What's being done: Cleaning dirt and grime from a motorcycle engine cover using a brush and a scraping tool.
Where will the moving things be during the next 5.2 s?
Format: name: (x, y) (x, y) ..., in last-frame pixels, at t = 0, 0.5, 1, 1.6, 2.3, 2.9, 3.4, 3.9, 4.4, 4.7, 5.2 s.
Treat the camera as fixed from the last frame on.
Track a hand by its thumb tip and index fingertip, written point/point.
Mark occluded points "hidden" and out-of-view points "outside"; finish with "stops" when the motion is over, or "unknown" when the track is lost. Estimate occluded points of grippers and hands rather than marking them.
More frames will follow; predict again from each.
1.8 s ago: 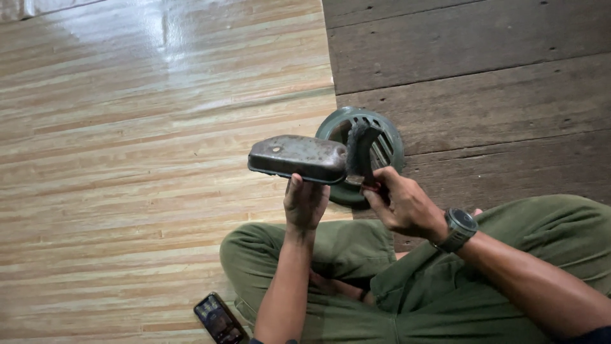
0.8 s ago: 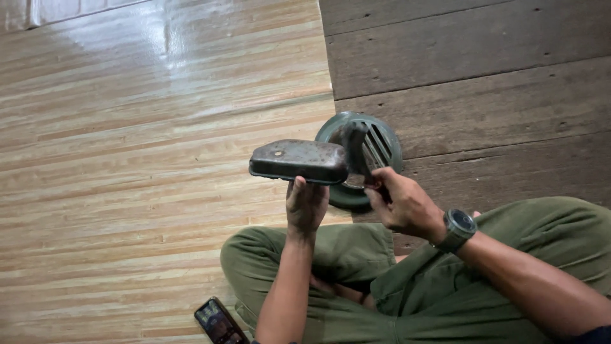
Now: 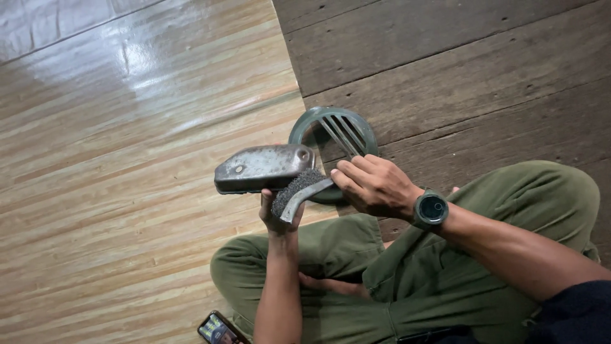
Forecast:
gray metal engine cover: (265, 167) (266, 166) (263, 167) (269, 170) (269, 168) (266, 169) (279, 174) (284, 175) (285, 171) stops
curved wire brush with red handle: (307, 191) (309, 187) (313, 176) (323, 153) (316, 153) (314, 153) (336, 143) stops
left hand: (262, 184)/(273, 162) (298, 193)/(270, 189) (278, 180)/(283, 154) (285, 182)/(263, 160) (282, 184)/(259, 163) (283, 181)/(261, 168) (310, 182)/(288, 169) (313, 186)/(289, 169) (304, 182)/(295, 169) (310, 183)/(282, 166) (318, 179)/(298, 176)
right hand: (342, 183)/(336, 171) (343, 180)/(336, 170) (345, 172)/(338, 165) (350, 166)/(341, 156) (349, 168)/(339, 161) (357, 169)/(343, 159) (338, 177)/(343, 161) (337, 178)/(343, 164) (336, 180)/(342, 169) stops

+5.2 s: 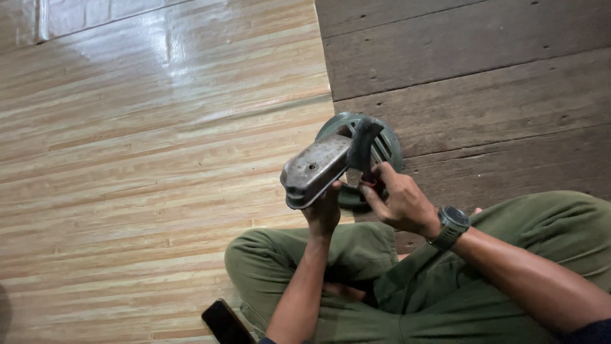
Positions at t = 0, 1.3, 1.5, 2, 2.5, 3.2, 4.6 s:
left hand: (345, 182)/(325, 177) (327, 184)/(283, 161) (332, 181)/(288, 163) (345, 186)/(291, 164) (349, 184)/(292, 165) (351, 189)/(291, 167) (350, 197)/(286, 170)

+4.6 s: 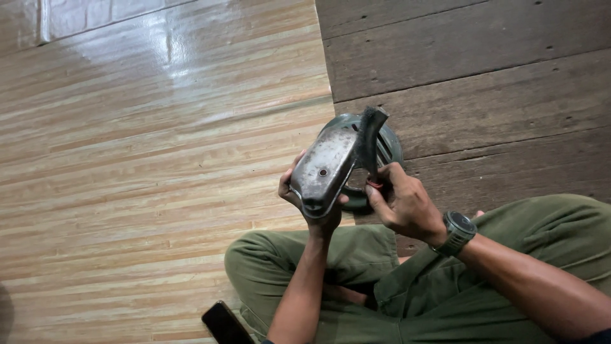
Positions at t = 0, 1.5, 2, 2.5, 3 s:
curved wire brush with red handle: (368, 145) (363, 151) (363, 152) (367, 147) (358, 156)
left hand: (352, 198)/(288, 171) (358, 197)/(292, 173) (354, 199)/(295, 169) (340, 199)/(296, 163) (338, 201)/(298, 164)
right hand: (368, 191)/(374, 174) (368, 194)/(372, 179) (369, 194)/(372, 180) (367, 190)/(374, 178) (365, 200)/(369, 186)

